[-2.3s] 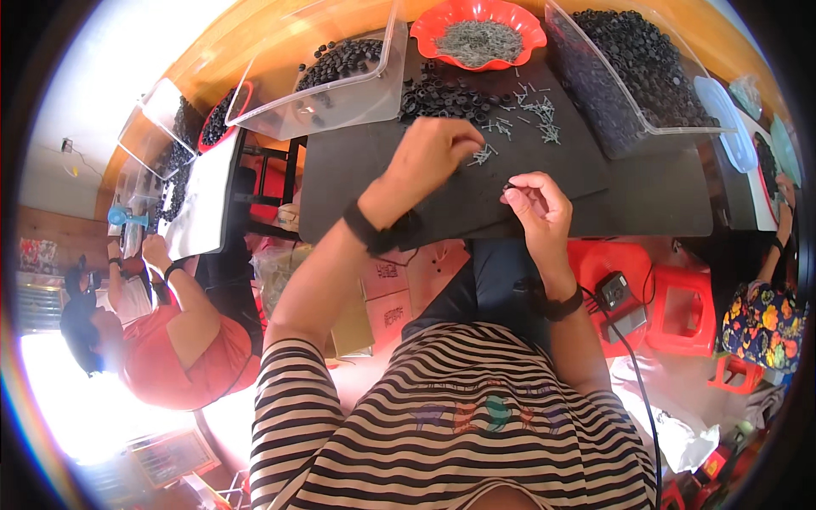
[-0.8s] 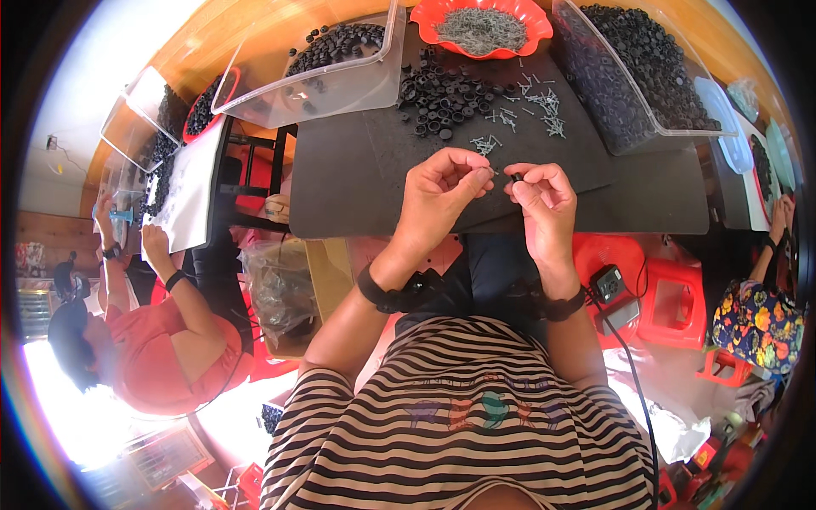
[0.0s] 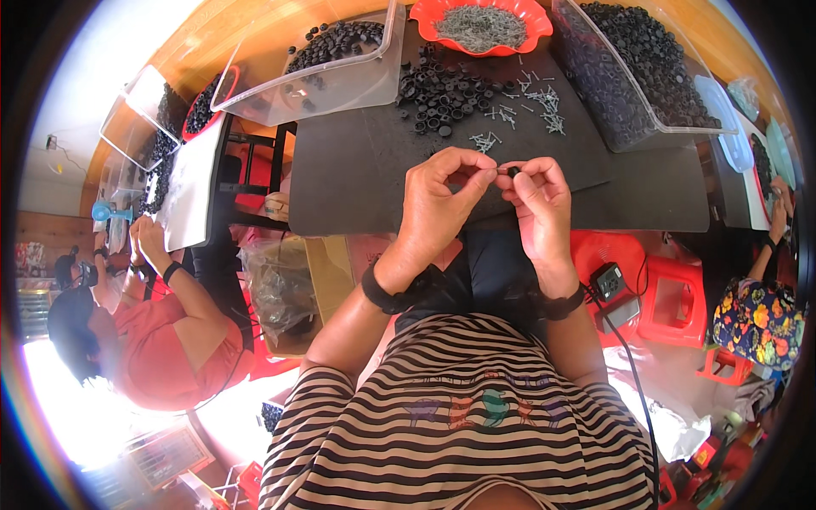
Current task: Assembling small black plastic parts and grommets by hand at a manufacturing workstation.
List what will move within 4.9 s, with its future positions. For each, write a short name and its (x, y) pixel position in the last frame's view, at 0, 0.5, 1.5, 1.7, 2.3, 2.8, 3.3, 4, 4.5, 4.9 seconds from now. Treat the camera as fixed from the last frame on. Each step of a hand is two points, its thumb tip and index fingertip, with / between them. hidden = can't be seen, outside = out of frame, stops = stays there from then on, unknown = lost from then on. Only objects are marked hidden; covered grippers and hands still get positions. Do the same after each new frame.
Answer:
small black plastic insert: (514, 172) (514, 174) (531, 171) (528, 169) (517, 169) (512, 170) (519, 175) (515, 178) (519, 172) (506, 171)
round black plastic cap: hidden (435, 155) (427, 153) (425, 153) (429, 154) (474, 165) (503, 173) (500, 179) (494, 174) (491, 168)
thin gray metal pin: (501, 171) (507, 175) (522, 175) (518, 174) (508, 172) (503, 174) hidden hidden (507, 172) (498, 170)
left hand: (490, 174)/(490, 169) (497, 177)/(497, 170) (447, 164)/(447, 148) (428, 161)/(432, 142) (432, 160)/(437, 142) (475, 177)/(475, 156) (504, 184)/(502, 161) (504, 191)/(503, 170) (489, 182)/(494, 162) (478, 172)/(488, 154)
right hand: (518, 177)/(522, 172) (520, 180)/(520, 162) (533, 177)/(533, 165) (534, 175)/(534, 164) (520, 174)/(523, 163) (514, 177)/(518, 164) (518, 184)/(525, 170) (516, 184)/(522, 174) (516, 181)/(523, 167) (508, 177)/(516, 168)

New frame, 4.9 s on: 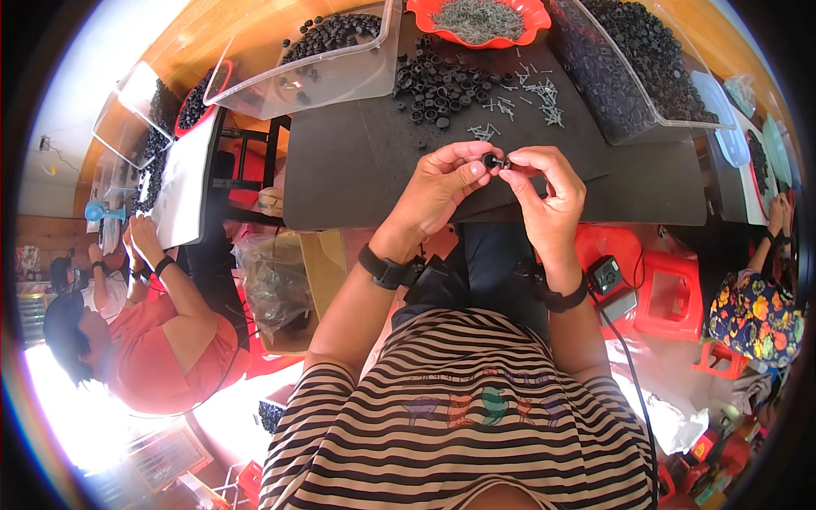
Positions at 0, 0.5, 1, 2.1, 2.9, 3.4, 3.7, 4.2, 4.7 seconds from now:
round black plastic cap: (491, 159) (491, 161) (495, 166) (499, 175) stops
left hand: (478, 164)/(487, 146) (478, 165)/(487, 147) (484, 171)/(491, 154) (492, 181)/(498, 165) (488, 177)/(499, 165) stops
right hand: (508, 169)/(516, 160) (503, 170)/(513, 163) (502, 174)/(510, 166) (502, 186)/(510, 179) (498, 188)/(509, 167) (497, 186)/(505, 170) (496, 182)/(504, 169) (495, 183)/(505, 167) (490, 189)/(503, 170)

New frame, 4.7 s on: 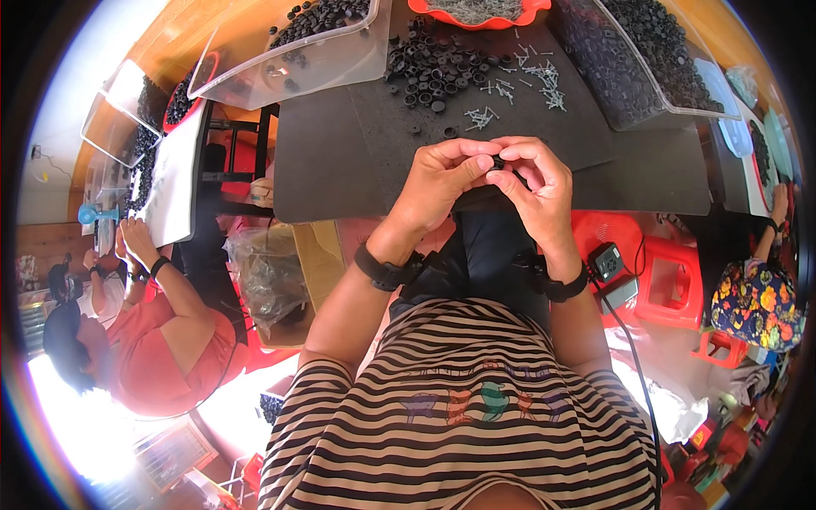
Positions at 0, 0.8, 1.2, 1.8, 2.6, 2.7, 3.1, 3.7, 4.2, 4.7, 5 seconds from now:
left hand: (483, 157)/(495, 148) (481, 158)/(496, 148) (480, 158)/(496, 147) (475, 161)/(488, 146) (472, 166)/(482, 157) (471, 166)/(480, 158) (468, 161)/(482, 148) (469, 168)/(478, 154) stops
right hand: (489, 175)/(503, 155) (489, 173)/(503, 159) (485, 172)/(505, 157) (482, 168)/(499, 156) (480, 172)/(501, 159) (480, 174)/(501, 159) (480, 173)/(499, 156) (481, 171)/(497, 161) (482, 175)/(502, 171) stops

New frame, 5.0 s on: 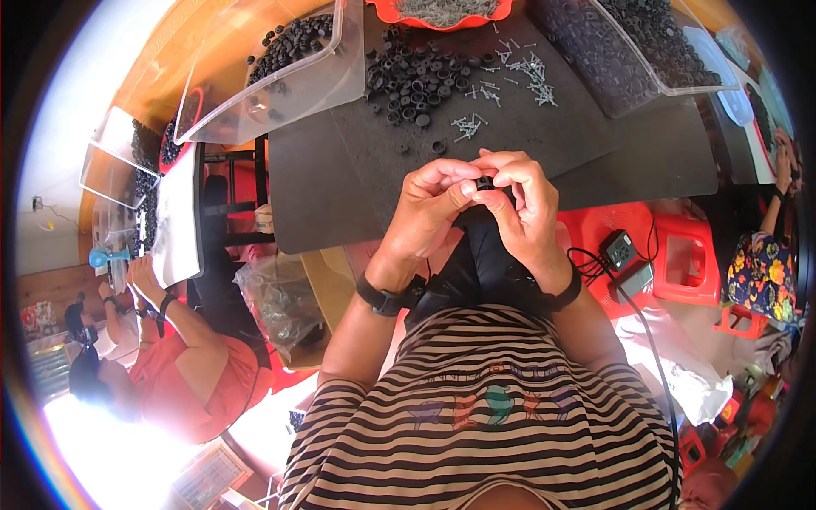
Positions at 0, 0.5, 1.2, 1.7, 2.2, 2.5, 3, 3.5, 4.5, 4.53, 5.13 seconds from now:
round black plastic cap: (485, 184) (484, 184) (487, 188) (487, 190) (490, 188) (485, 187) (494, 183) (495, 187) (500, 193) stops
left hand: (466, 186)/(473, 171) (466, 184)/(473, 165) (470, 191)/(478, 178) (470, 189)/(476, 181) (471, 189)/(476, 187) (470, 189)/(475, 179) (480, 186)/(489, 168) (481, 188)/(492, 174) stops
right hand: (472, 190)/(498, 183) (472, 192)/(497, 180) (477, 194)/(500, 186) (475, 200)/(501, 183) (477, 194)/(503, 183) (475, 198)/(501, 180) (487, 193)/(513, 178) (495, 197)/(506, 190) (498, 206)/(512, 192) stops

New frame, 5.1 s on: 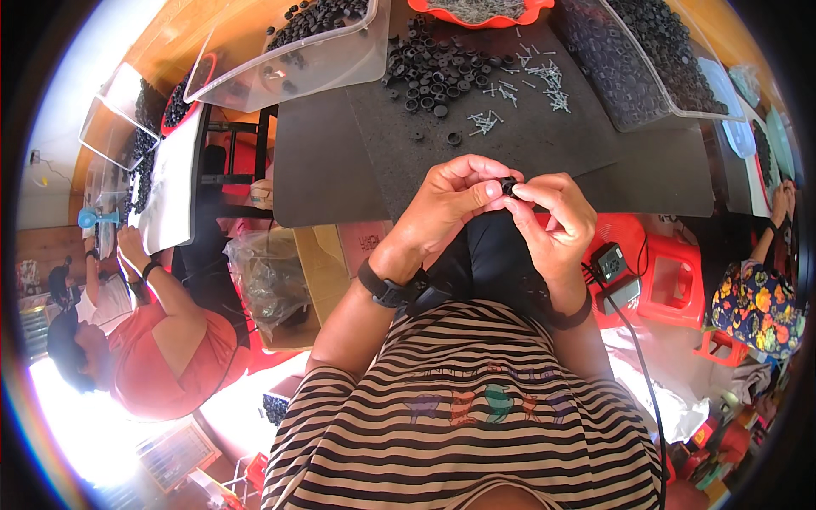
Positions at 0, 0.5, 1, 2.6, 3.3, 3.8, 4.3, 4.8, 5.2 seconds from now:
round black plastic cap: (509, 186) (510, 182) (513, 182) (518, 189) (520, 195) (523, 197) (520, 193) stops
left hand: (494, 183)/(504, 172) (494, 180)/(504, 162) (495, 175)/(507, 159) (506, 189)/(513, 173) (508, 195)/(519, 178) (510, 194)/(522, 180) (507, 188)/(521, 176) (505, 193)/(519, 180) (500, 188)/(516, 171)

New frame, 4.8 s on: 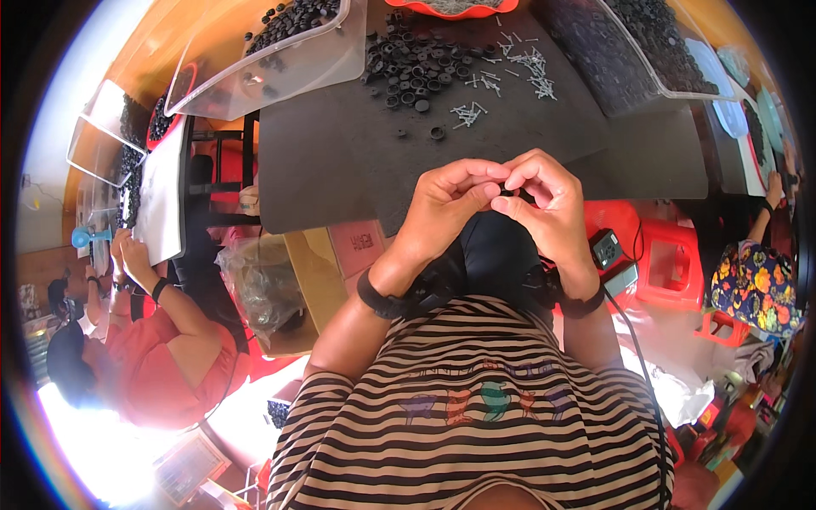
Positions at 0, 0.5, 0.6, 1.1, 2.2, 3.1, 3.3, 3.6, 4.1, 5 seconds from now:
thin gray metal pin: hidden hidden hidden hidden hidden hidden (504, 129) (510, 144) (528, 136) (523, 142)
left hand: (493, 186)/(507, 172) (488, 182)/(504, 164) (481, 176)/(495, 153) (278, 22)/(281, 3) (478, 90)/(475, 86) (466, 89)/(464, 84) (492, 132)/(493, 128) (496, 144)/(501, 135) (516, 143)/(517, 127) (515, 142)/(518, 127)
right hand: (497, 200)/(511, 189) (496, 194)/(512, 179) (492, 192)/(506, 171) (511, 150)/(517, 135) (524, 144)/(531, 132) (541, 141)/(542, 124) (531, 146)/(529, 132) (529, 149)/(534, 140) (545, 145)/(546, 137) (533, 149)/(533, 140)

